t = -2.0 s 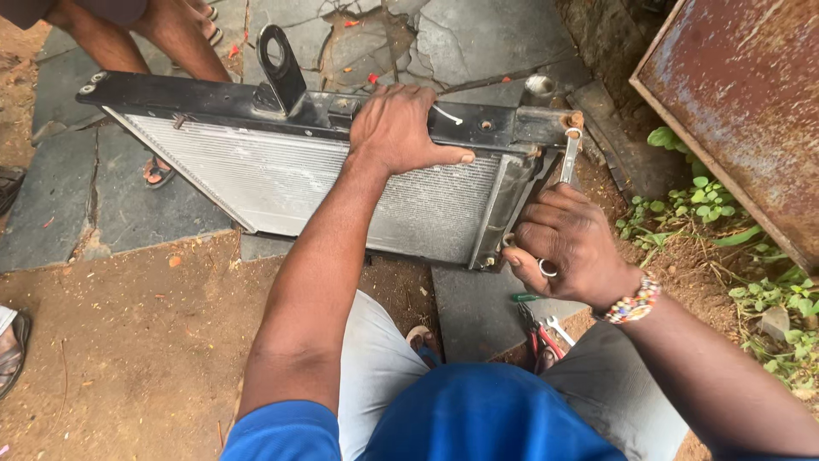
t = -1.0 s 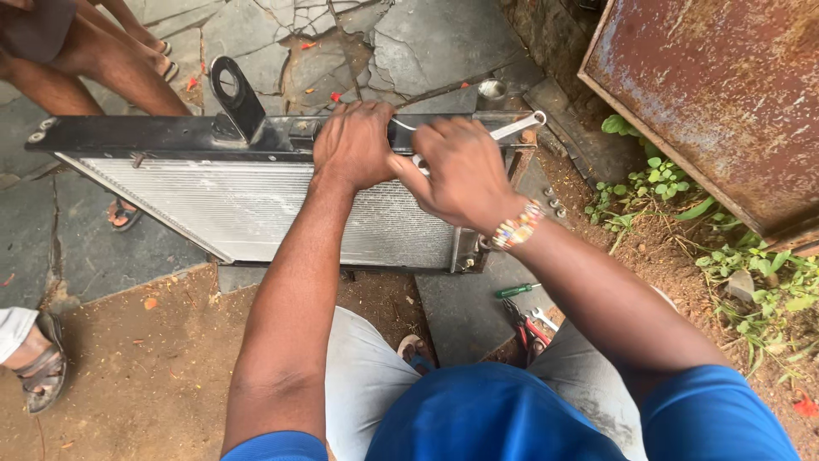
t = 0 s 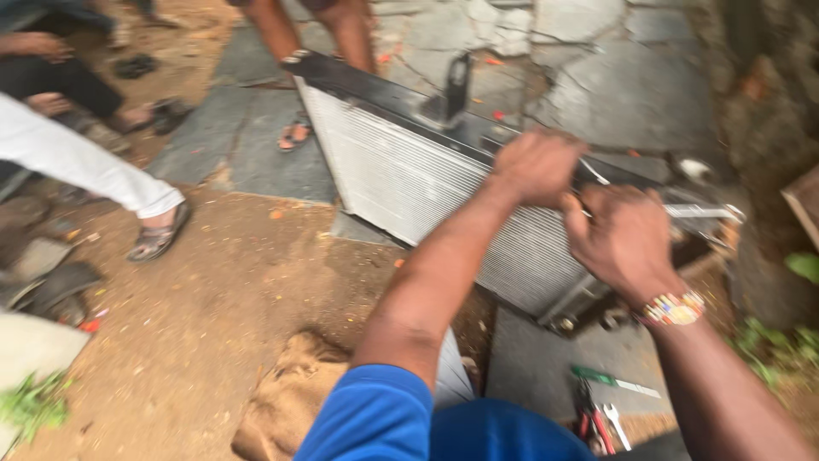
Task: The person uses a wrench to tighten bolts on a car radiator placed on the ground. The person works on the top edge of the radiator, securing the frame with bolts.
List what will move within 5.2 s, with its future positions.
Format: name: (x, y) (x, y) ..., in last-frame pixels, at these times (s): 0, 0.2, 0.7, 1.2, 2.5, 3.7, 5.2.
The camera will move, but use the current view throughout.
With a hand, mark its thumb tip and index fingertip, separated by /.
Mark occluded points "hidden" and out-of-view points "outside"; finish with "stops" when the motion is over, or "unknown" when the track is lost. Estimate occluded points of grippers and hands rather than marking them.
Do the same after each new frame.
silver ring wrench: (665, 210) hidden hidden hidden (655, 198) (739, 301) (695, 284)
left hand: (582, 180)/(585, 141) (600, 215)/(580, 145) (610, 217)/(575, 158) (614, 221)/(579, 161) (553, 182)/(559, 142) (583, 222)/(555, 146) (586, 228)/(556, 150)
right hand: (569, 207)/(589, 220) (580, 234)/(593, 234) (607, 260)/(620, 266) (597, 267)/(616, 276) (549, 157)/(574, 156) (682, 384)/(719, 410) (595, 379)/(647, 341)

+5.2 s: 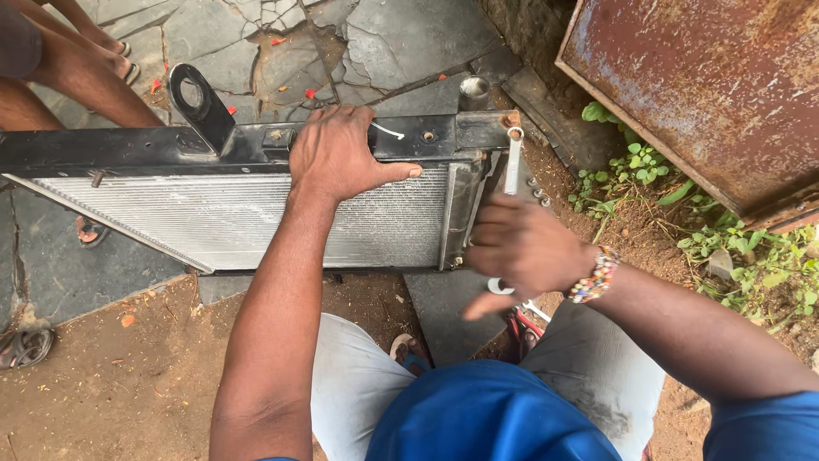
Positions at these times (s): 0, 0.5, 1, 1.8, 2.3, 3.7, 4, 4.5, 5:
silver ring wrench: (509, 199) (578, 203) (465, 121) (463, 159) (471, 168) (474, 175) (458, 159) (452, 148) (496, 187)
left hand: (419, 183)/(363, 121) (420, 180)/(365, 120) (385, 158)/(367, 123) (412, 172)/(361, 123) (410, 183)/(362, 119) (414, 181)/(365, 123) (371, 152)/(368, 123) (372, 150)/(370, 122) (414, 182)/(365, 127)
right hand: (472, 321)/(499, 263) (572, 233)/(549, 229) (347, 141)/(400, 145) (383, 218)/(415, 211) (401, 240)/(434, 234) (377, 241)/(424, 219) (347, 194)/(391, 181) (336, 165)/(385, 163) (419, 263)/(461, 261)

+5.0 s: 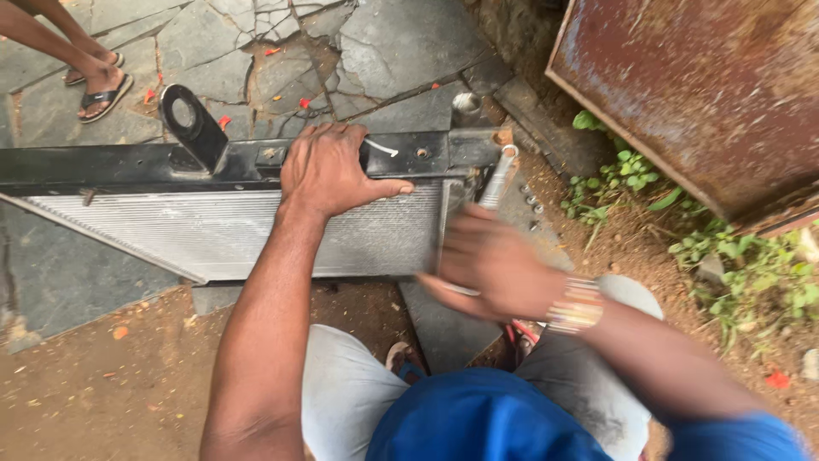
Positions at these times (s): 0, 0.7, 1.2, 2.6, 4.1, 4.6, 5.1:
silver ring wrench: (489, 205) (535, 200) (539, 206) (477, 155) (548, 197) (538, 196) (485, 203)
right hand: (414, 281)/(456, 279) (528, 275)/(536, 272) (553, 279)/(548, 271) (377, 201)/(422, 189) (574, 187)/(541, 196) (532, 183)/(524, 181) (484, 186)/(477, 181)

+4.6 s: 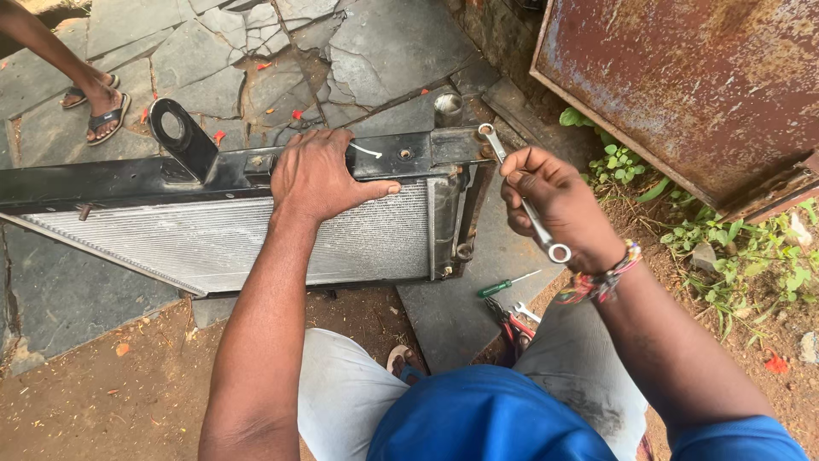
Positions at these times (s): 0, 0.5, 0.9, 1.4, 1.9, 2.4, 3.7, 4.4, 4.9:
silver ring wrench: (521, 191) (469, 199) (425, 168) (411, 131) (415, 139) (414, 133) (544, 184) (538, 192) (501, 200)
right hand: (514, 178)/(506, 176) (467, 182)/(459, 178) (427, 156)/(416, 150) (413, 126)/(410, 103) (422, 125)/(414, 102) (433, 110)/(417, 98) (530, 170)/(508, 174) (530, 169)/(513, 175) (499, 182)/(487, 180)

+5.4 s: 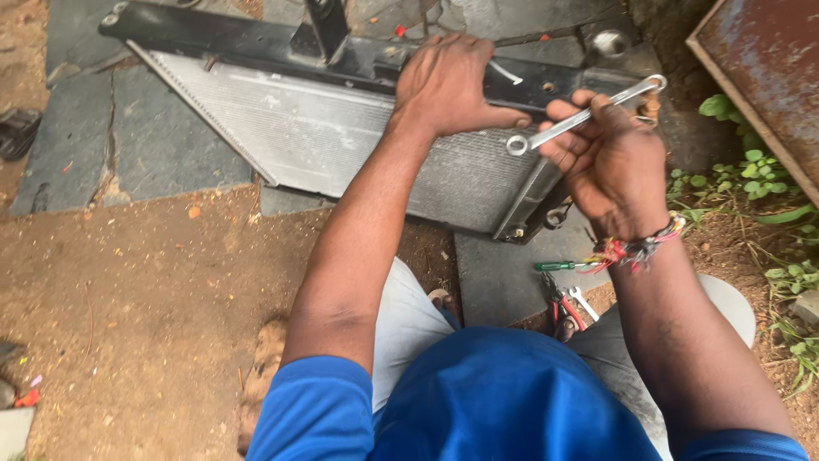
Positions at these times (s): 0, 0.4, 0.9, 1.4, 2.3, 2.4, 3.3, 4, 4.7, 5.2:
silver ring wrench: (587, 114) (606, 143) (707, 144) (715, 148) (596, 112) (590, 106) (563, 104) (697, 126) (702, 139) (727, 111)
left hand: (520, 127)/(480, 58) (527, 131)/(483, 51) (515, 133)/(468, 63) (514, 131)/(467, 60) (511, 128)/(477, 48) (514, 130)/(477, 51) (514, 120)/(474, 49) (518, 127)/(476, 44) (631, 76)/(609, 88) (633, 76)/(619, 78)
right hand: (609, 100)/(581, 102) (618, 132)/(601, 140) (706, 170)/(685, 131) (699, 130)/(681, 154) (618, 95)/(594, 92) (613, 91)/(586, 88) (593, 86)/(560, 81) (701, 144)/(706, 141) (716, 175)/(732, 146) (746, 137)/(744, 135)

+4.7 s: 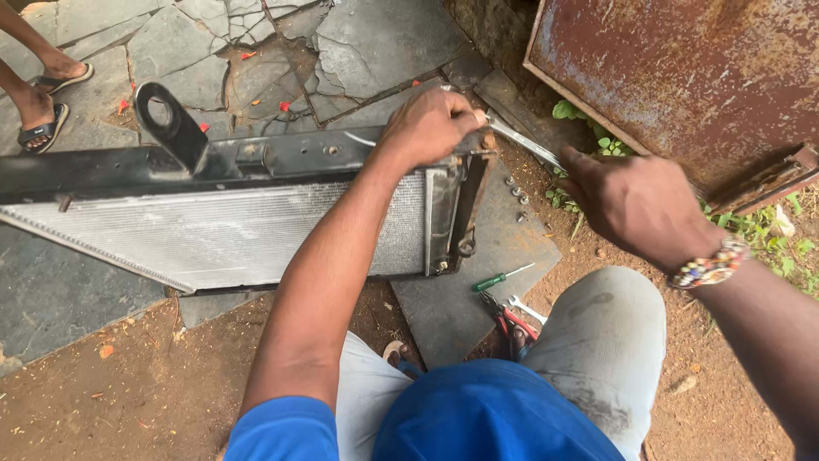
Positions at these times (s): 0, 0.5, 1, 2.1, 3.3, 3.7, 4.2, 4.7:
silver ring wrench: (553, 158) (563, 131) (563, 137) (566, 144) (558, 104) (559, 116) (557, 179) (564, 149)
left hand: (480, 121)/(470, 132) (484, 119)/(476, 121) (482, 131)/(484, 133) (494, 119)/(491, 125) (492, 129)/(491, 132) (493, 126)/(490, 132) (497, 128)/(486, 125) (489, 124)/(484, 123)
right hand: (573, 185)/(578, 157) (583, 149)/(583, 146) (584, 157)/(586, 149) (586, 159)/(594, 151) (557, 112)/(580, 77) (564, 119)/(593, 108) (582, 220)/(575, 184) (581, 169)/(599, 165)

